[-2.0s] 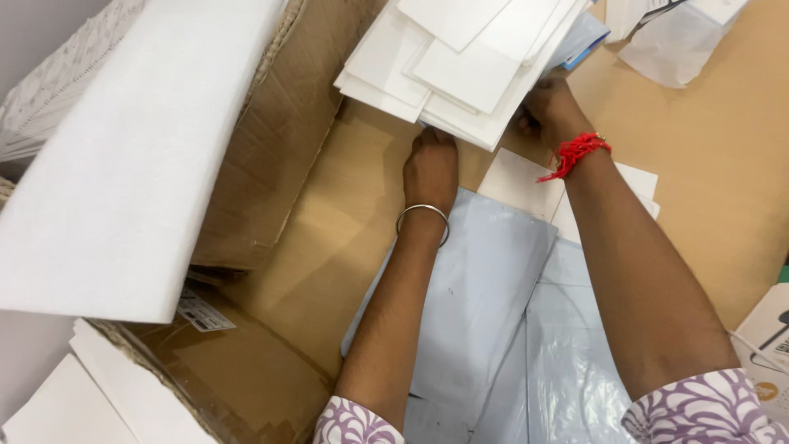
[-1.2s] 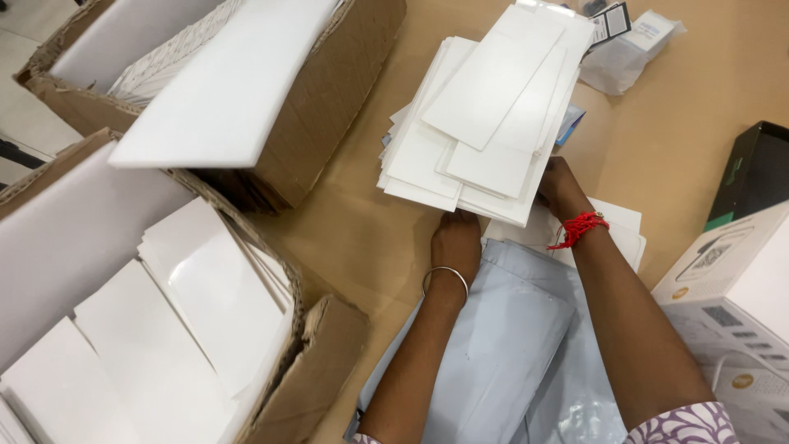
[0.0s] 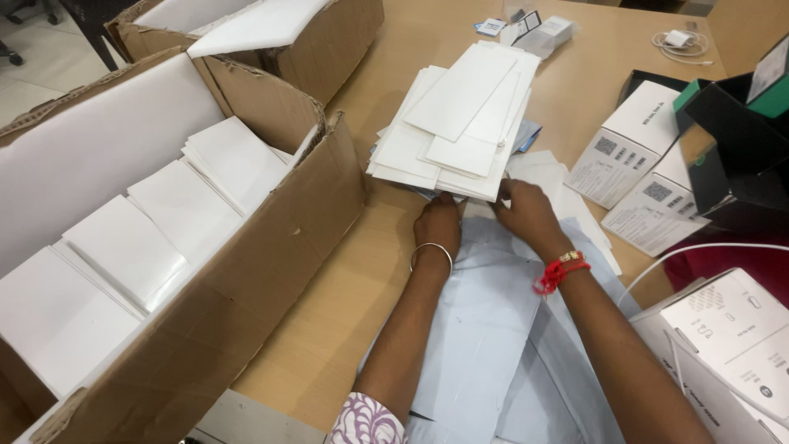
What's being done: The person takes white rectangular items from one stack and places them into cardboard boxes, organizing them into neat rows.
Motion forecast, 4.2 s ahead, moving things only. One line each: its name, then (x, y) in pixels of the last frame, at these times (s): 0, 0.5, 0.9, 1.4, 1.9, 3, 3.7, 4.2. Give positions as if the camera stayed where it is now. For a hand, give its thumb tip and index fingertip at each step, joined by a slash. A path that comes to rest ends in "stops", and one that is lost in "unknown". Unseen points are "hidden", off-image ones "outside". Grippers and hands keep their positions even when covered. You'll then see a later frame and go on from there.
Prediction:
bundle of white rectangular cards: (469, 99) (469, 99) (469, 99) (484, 99) (496, 108) (535, 86) (531, 109) (500, 128)
left hand: (454, 214)/(446, 206) (488, 214)/(473, 224) (512, 166)/(506, 158) (506, 147)/(460, 99) (506, 157)/(486, 118) (562, 119)/(501, 54) (513, 160)/(495, 114) (491, 171)/(469, 122)
right hand: (494, 202)/(497, 195) (502, 243)/(499, 235) (507, 226)/(504, 218) (514, 208)/(508, 207) (526, 191)/(513, 195) (519, 195)/(511, 195) stops

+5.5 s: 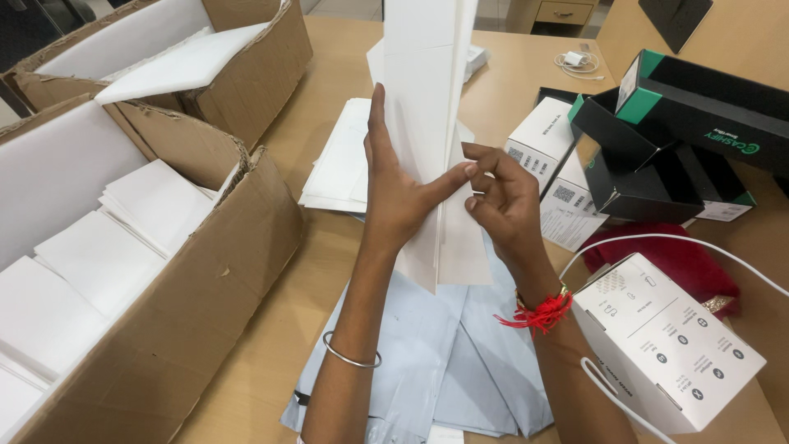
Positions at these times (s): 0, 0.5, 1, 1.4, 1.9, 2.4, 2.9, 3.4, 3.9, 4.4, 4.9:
bundle of white rectangular cards: (429, 123) (522, 111) (533, 178) (538, 187) (531, 187) (376, 165) (409, 189) (333, 221) (186, 199) (142, 193) (160, 209)
left hand: (474, 169)/(370, 88) (541, 208)/(436, 129) (567, 225)/(478, 137) (572, 228)/(501, 142) (574, 224)/(484, 119) (315, 128)/(242, 119) (335, 132)/(310, 126) (229, 189)/(201, 154) (242, 253)/(209, 254) (254, 254)/(218, 249) (236, 256)/(203, 258)
right hand: (471, 200)/(471, 178) (495, 178)/(493, 159) (529, 162)/(531, 144) (535, 160)/(535, 148) (525, 175)/(520, 153) (491, 262)/(470, 188) (482, 316)/(523, 227) (409, 272)/(404, 254) (274, 213)/(239, 201) (190, 201)/(161, 189) (180, 225)/(164, 201)

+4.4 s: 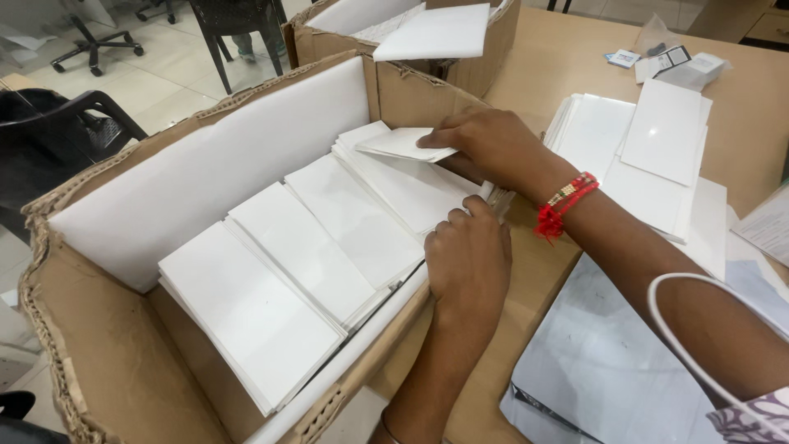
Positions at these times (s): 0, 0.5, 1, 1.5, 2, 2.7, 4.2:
bundle of white rectangular cards: (401, 144) (401, 161) stops
bundle of white rectangular cards: (660, 148) (660, 148) (660, 148) (660, 148) (669, 143) (683, 168) (693, 210)
left hand: (501, 228)/(468, 214) (490, 225)/(457, 219) (573, 224)/(557, 189) (665, 273)/(687, 259) (663, 201)/(619, 146) (690, 204)/(646, 131) (690, 225)/(637, 182)
right hand: (446, 161)/(427, 144) (438, 182)/(428, 156) (698, 211)/(696, 201) (665, 246)/(663, 234) (672, 241)/(665, 237) (686, 231)/(666, 230) (701, 222)/(683, 215)

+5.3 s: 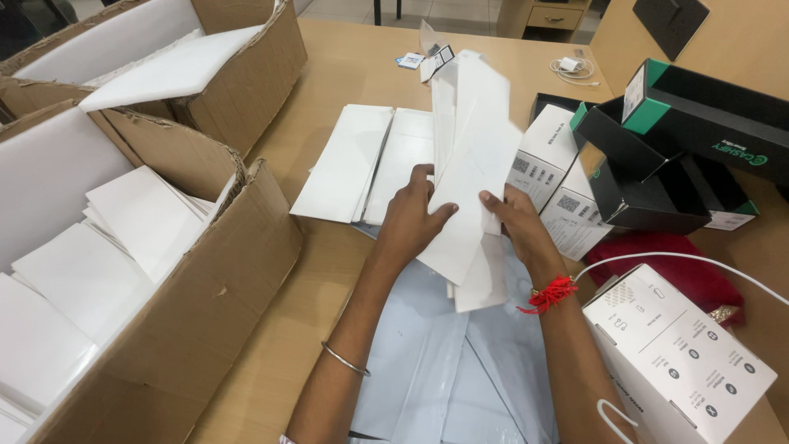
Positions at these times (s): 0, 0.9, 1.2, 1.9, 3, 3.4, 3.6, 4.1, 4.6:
bundle of white rectangular cards: (472, 179) (463, 194) (473, 195) (473, 221) (336, 160) (362, 165) (367, 164) (289, 203) (51, 231)
left hand: (456, 208)/(432, 175) (476, 186)/(466, 164) (488, 185)/(476, 172) (506, 261)/(512, 171) (337, 142)/(357, 126) (390, 174)/(388, 142) (396, 171)/(392, 145) (337, 288)/(267, 231) (165, 399)/(111, 393)
right hand: (483, 192)/(478, 191) (467, 210)/(468, 172) (471, 202)/(468, 178) (475, 230)/(461, 186) (384, 281)/(409, 175) (427, 265)/(432, 203) (428, 262)/(436, 198) (370, 307)/(373, 203) (157, 296)/(123, 216)

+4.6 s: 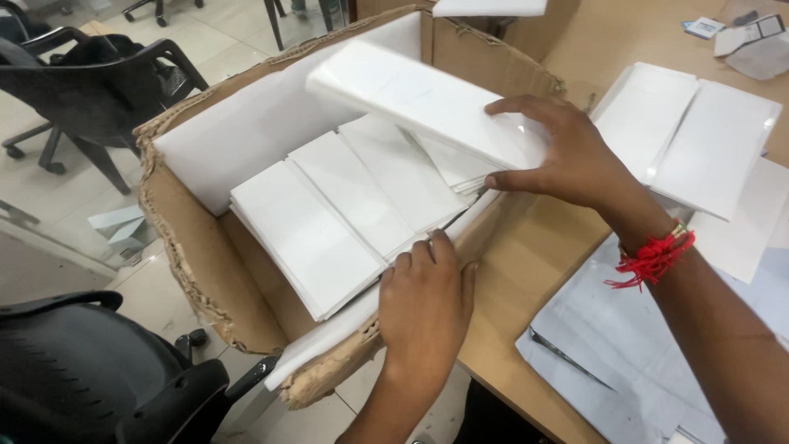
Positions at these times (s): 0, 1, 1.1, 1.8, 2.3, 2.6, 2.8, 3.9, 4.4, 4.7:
bundle of white rectangular cards: (429, 109) (393, 155) stops
bundle of white rectangular cards: (718, 148) (718, 148) (718, 148) (718, 148) (718, 148) (718, 148) (718, 148) (696, 158) (691, 164) (696, 172)
left hand: (473, 267)/(437, 244) (481, 281)/(440, 237) (481, 278)/(438, 230) (362, 253)/(393, 219) (388, 231)/(396, 204) (403, 211)/(410, 193) (450, 160)/(459, 134) (702, 207)/(699, 147) (699, 214)/(690, 157) (700, 221)/(702, 160)
right hand: (493, 187)/(493, 113) (420, 240)/(432, 189) (416, 242)/(424, 178) (450, 199)/(450, 207) (447, 204)/(456, 217) (508, 212)/(504, 179) (623, 220)/(627, 192) (671, 267)/(706, 244) stops

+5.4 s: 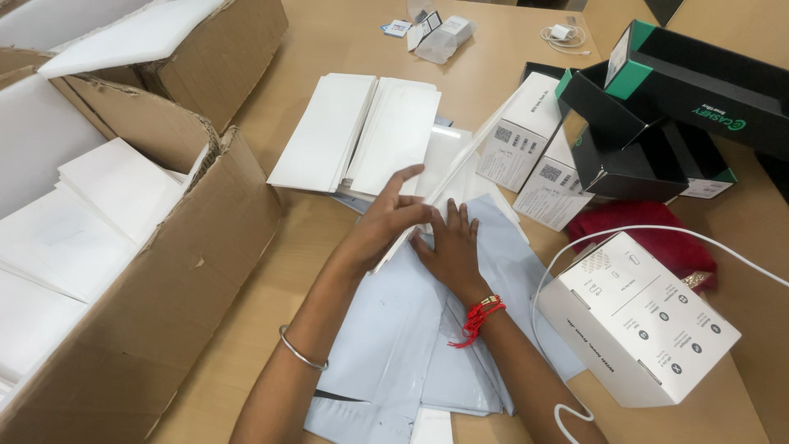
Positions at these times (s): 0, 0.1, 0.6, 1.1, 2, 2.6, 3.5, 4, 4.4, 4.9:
bundle of white rectangular cards: (444, 183) (436, 190) (410, 210) (389, 214) (407, 235) (414, 240) (413, 241) (416, 243) (409, 245) (410, 231)
single white rectangular card: hidden (461, 214) (467, 258) (451, 236) (511, 278) (483, 287) (503, 287) (500, 272) (429, 285) hidden
left hand: (428, 214)/(420, 169) (421, 226)/(433, 184) (401, 235)/(417, 211) (372, 235)/(407, 232) (395, 237)/(426, 237) (398, 246)/(436, 244) (401, 245)/(440, 241) (410, 245)/(442, 247) (405, 240)/(436, 237) (434, 274)/(432, 226)
right hand: (413, 240)/(429, 207) (413, 246)/(429, 213) (415, 263)/(436, 224) (411, 245)/(435, 204) (425, 268)/(435, 227) (436, 272)/(440, 241) (471, 244)/(490, 205) (499, 213)/(492, 185) (411, 225)/(399, 189) (409, 192)/(431, 141)

